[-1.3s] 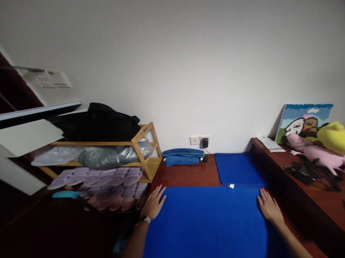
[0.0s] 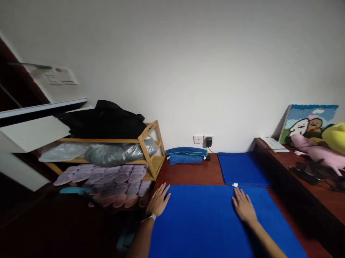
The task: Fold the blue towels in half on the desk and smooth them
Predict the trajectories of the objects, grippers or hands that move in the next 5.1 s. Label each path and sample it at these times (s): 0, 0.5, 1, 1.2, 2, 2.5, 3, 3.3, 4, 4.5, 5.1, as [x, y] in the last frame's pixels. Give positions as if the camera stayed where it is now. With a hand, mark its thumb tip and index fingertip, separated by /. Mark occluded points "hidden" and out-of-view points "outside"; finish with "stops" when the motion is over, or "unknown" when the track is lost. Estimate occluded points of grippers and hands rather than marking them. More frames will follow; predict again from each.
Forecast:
right hand: [233, 198]/[234, 189] [259, 197]/[262, 188] [221, 194]/[221, 184] [183, 199]/[186, 188] [260, 197]/[263, 189] [220, 192]/[220, 183] [228, 199]/[227, 189] [262, 200]/[264, 191] [205, 197]/[205, 186] [255, 198]/[254, 189] [196, 202]/[197, 191]

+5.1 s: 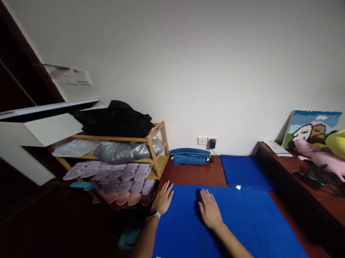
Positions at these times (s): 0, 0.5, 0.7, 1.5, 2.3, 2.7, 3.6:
left hand: [173, 191]/[173, 183] [175, 210]/[177, 198] [176, 212]/[177, 199] [176, 209]/[177, 198] [176, 209]/[178, 198] [171, 212]/[173, 207] [170, 230]/[173, 215]
right hand: [200, 201]/[201, 190] [184, 209]/[186, 196] [188, 209]/[191, 196] [263, 208]/[261, 199] [265, 199]/[263, 192] [230, 212]/[228, 199] [278, 239]/[274, 223]

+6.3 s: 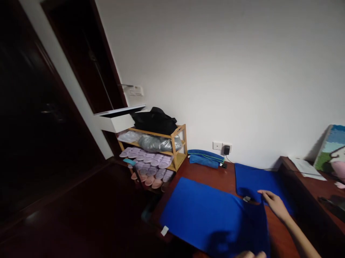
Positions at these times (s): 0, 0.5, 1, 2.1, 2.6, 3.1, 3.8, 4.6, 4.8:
blue towel: [216, 216] [183, 211] [185, 208] outside outside outside outside outside outside
right hand: [262, 193]/[257, 193] [182, 177]/[180, 177] [181, 182]/[178, 180] [255, 201]/[249, 193] [270, 210]/[264, 203] [290, 226]/[281, 216] [319, 249]/[307, 229] outside/[339, 241] [341, 227]/[336, 215]

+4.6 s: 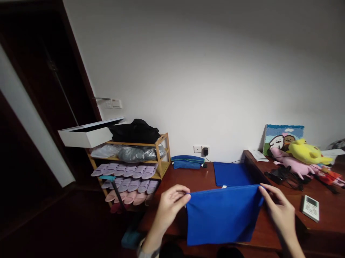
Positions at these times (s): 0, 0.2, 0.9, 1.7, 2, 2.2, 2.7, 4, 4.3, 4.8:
blue towel: [222, 215] [233, 212] [189, 204] [194, 210] stops
left hand: [191, 195]/[189, 192] [207, 207]/[209, 209] [165, 218]/[167, 218] unknown
right hand: [262, 190]/[262, 186] [261, 177]/[262, 174] [192, 197]/[191, 193] [210, 190]/[213, 185] [211, 192]/[213, 187] stops

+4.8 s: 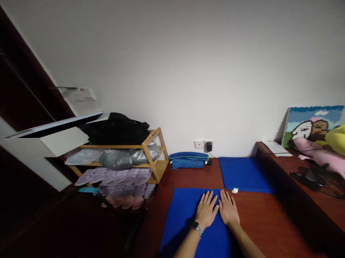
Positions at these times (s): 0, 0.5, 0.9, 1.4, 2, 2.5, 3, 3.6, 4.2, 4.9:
left hand: [218, 206]/[218, 195] [182, 204]/[180, 193] [186, 204]/[184, 192] [207, 228]/[205, 212] [177, 228]/[175, 212] [172, 245]/[172, 227] outside outside outside outside
right hand: [220, 201]/[221, 192] [219, 201]/[221, 192] [220, 209]/[222, 197] [221, 219]/[222, 206] [222, 239]/[223, 221] [224, 254]/[223, 234] outside outside outside outside

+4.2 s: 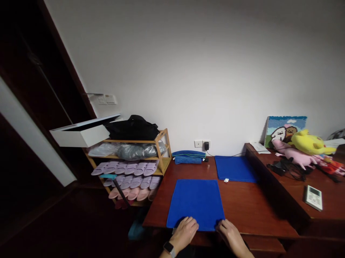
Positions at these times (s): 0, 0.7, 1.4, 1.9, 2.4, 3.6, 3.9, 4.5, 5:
left hand: [197, 226]/[198, 230] [195, 227]/[197, 232] [198, 226]/[202, 225] [209, 210]/[211, 206] [206, 186]/[207, 180] [211, 191]/[211, 183] [186, 187]/[182, 181] [214, 202]/[212, 189] [182, 204]/[179, 194]
right hand: [218, 230]/[217, 233] [218, 230]/[216, 230] [216, 198]/[215, 191] [213, 188]/[216, 182] stops

